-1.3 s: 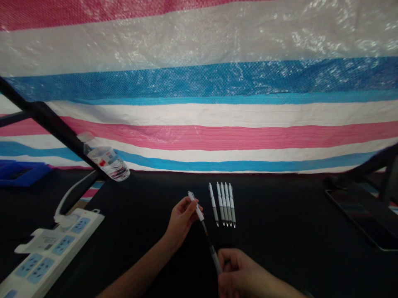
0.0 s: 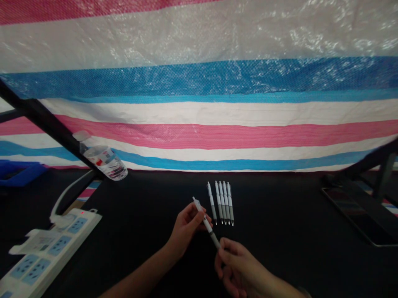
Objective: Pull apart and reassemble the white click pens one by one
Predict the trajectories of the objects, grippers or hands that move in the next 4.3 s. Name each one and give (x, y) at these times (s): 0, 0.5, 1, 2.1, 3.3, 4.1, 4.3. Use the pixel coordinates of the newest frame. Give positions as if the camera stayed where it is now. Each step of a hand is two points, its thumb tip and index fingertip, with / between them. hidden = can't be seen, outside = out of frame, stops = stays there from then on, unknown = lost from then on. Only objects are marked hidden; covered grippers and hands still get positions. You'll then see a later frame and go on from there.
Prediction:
white click pen with gray grip: (208, 227) (208, 225) (208, 223) (208, 233) (204, 220) (207, 206) (207, 205)
left hand: (206, 211)/(205, 213) (205, 211)/(205, 212) (206, 212)/(206, 213) (211, 216)/(204, 203) (205, 205)/(198, 192) (206, 201)/(208, 191) (204, 210)/(207, 199)
right hand: (219, 244)/(217, 255) (220, 236)/(213, 254) (221, 234)/(215, 252) (220, 239)/(214, 236) (221, 239)/(215, 237) (213, 226)/(211, 226) (213, 227)/(212, 227)

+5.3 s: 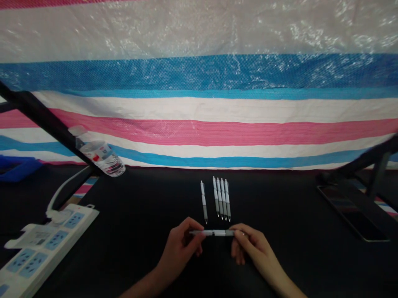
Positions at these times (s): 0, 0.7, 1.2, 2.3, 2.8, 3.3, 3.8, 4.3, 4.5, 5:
white click pen with gray grip: (216, 233) (212, 237) (212, 236) (210, 227) (214, 232) (213, 237) (210, 237) (211, 236) (212, 234) (201, 231)
left hand: (207, 232)/(203, 235) (201, 233)/(198, 235) (195, 234)/(195, 236) (184, 222)/(185, 226) (194, 227)/(193, 232) (195, 232)/(195, 235) (194, 229)/(194, 234) (198, 231)/(197, 232) (200, 228)/(199, 226) (201, 221)/(201, 212)
right hand: (234, 229)/(230, 238) (231, 236)/(228, 246) (234, 236)/(232, 249) (246, 231)/(245, 234) (239, 236)/(237, 236) (235, 239)/(231, 245) (233, 240)/(229, 246) (232, 234)/(237, 264) (232, 235)/(233, 267) (221, 245)/(213, 253)

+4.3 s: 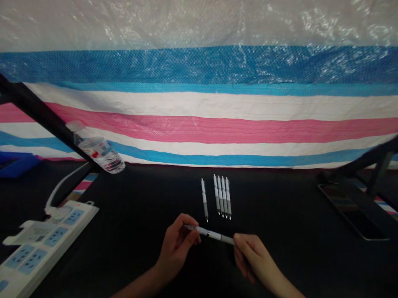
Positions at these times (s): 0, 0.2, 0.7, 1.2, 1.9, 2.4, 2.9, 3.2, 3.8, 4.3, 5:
white click pen with gray grip: (213, 234) (213, 232) (202, 229) (203, 232) (202, 230) (201, 217) (203, 199) stops
white click pen with gray grip: (217, 195) (217, 195) (217, 195) (217, 195) (217, 195) (217, 195) (217, 195) (217, 195) (217, 197) (226, 224) (216, 234)
left hand: (200, 229)/(198, 230) (201, 226)/(200, 224) (202, 219)/(202, 210) (205, 219)/(197, 203) (203, 216)/(193, 200) (202, 204)/(195, 189) (202, 193)/(202, 180) (201, 208)/(205, 199) (196, 226)/(201, 219) (194, 224)/(198, 219) (205, 236)/(202, 234)
right hand: (233, 233)/(238, 262) (233, 233)/(234, 265) (222, 243)/(214, 250) (221, 246)/(215, 253) (220, 247)/(215, 253) (220, 245)/(215, 250) (219, 244)/(215, 250) (224, 242)/(214, 241) (217, 229)/(213, 224) (238, 252)/(228, 252) (239, 225)/(240, 236)

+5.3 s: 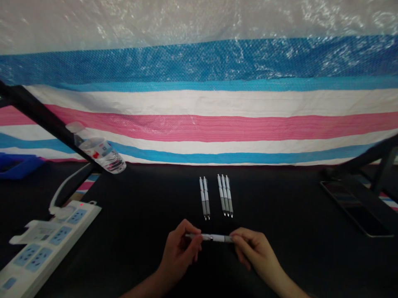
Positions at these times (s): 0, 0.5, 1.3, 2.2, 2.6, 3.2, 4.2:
white click pen with gray grip: (213, 238) (215, 236) (213, 234) (212, 229) (213, 225) (213, 229) (213, 231)
left hand: (202, 235)/(198, 239) (200, 234)/(197, 234) (196, 231)/(194, 234) (193, 226)/(191, 229) (186, 222)/(186, 224) (199, 226)/(194, 230) (199, 226)/(196, 230)
right hand: (230, 235)/(227, 247) (231, 235)/(227, 240) (236, 231)/(235, 247) (237, 232)/(238, 235) (250, 225)/(250, 229) (233, 235)/(229, 235) (233, 237)/(230, 232)

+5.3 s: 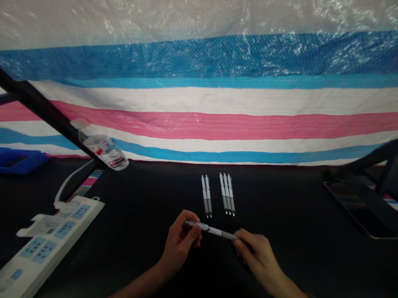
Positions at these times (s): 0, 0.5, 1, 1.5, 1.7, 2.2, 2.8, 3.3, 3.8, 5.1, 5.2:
white click pen with gray grip: (213, 231) (204, 221) (203, 224) (202, 224) (203, 226) (200, 216) (202, 198) (206, 194) stops
white click pen with gray grip: (223, 195) (223, 195) (223, 195) (223, 195) (223, 195) (223, 195) (223, 195) (223, 195) (222, 198) (218, 237) (218, 237)
left hand: (202, 223)/(199, 225) (203, 216)/(203, 208) (204, 215)/(196, 197) (203, 214)/(194, 194) (203, 214)/(195, 197) (201, 204)/(194, 187) (202, 201)/(204, 184) (211, 216)/(217, 198) (206, 228)/(214, 212) (206, 233)/(202, 238) (205, 234)/(202, 239)
right hand: (232, 238)/(234, 254) (222, 248)/(215, 245) (223, 246)/(215, 240) (225, 244)/(217, 241) (225, 244)/(217, 241) (226, 244)/(218, 243) (225, 243)/(217, 239) (232, 224)/(219, 215) (225, 226)/(220, 225) (234, 236)/(227, 236) (234, 238)/(228, 236)

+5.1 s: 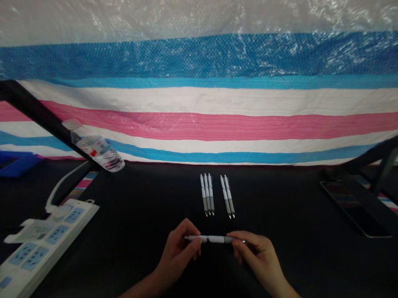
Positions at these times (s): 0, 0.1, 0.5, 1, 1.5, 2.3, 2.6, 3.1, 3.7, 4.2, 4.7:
white click pen with gray grip: (215, 239) (215, 239) (215, 242) (214, 241) (215, 245) (211, 235) (212, 234) (212, 227) (212, 225) (214, 231) (212, 232)
left hand: (203, 236)/(199, 241) (202, 237)/(199, 241) (202, 241)/(199, 245) (200, 237)/(200, 241) (200, 237)/(200, 246) (195, 229)/(196, 235) (195, 229)/(196, 233) (188, 221)/(189, 227) (184, 217)/(185, 224) (198, 228)/(196, 231) (198, 227)/(196, 230)
right hand: (231, 238)/(225, 238) (231, 240)/(225, 238) (233, 243)/(228, 240) (226, 243)/(219, 240) (233, 249)/(224, 240) (237, 230)/(236, 254) (237, 230)/(237, 250) (241, 230)/(238, 232) (249, 229)/(246, 229) (238, 234)/(233, 235) (234, 237)/(230, 235)

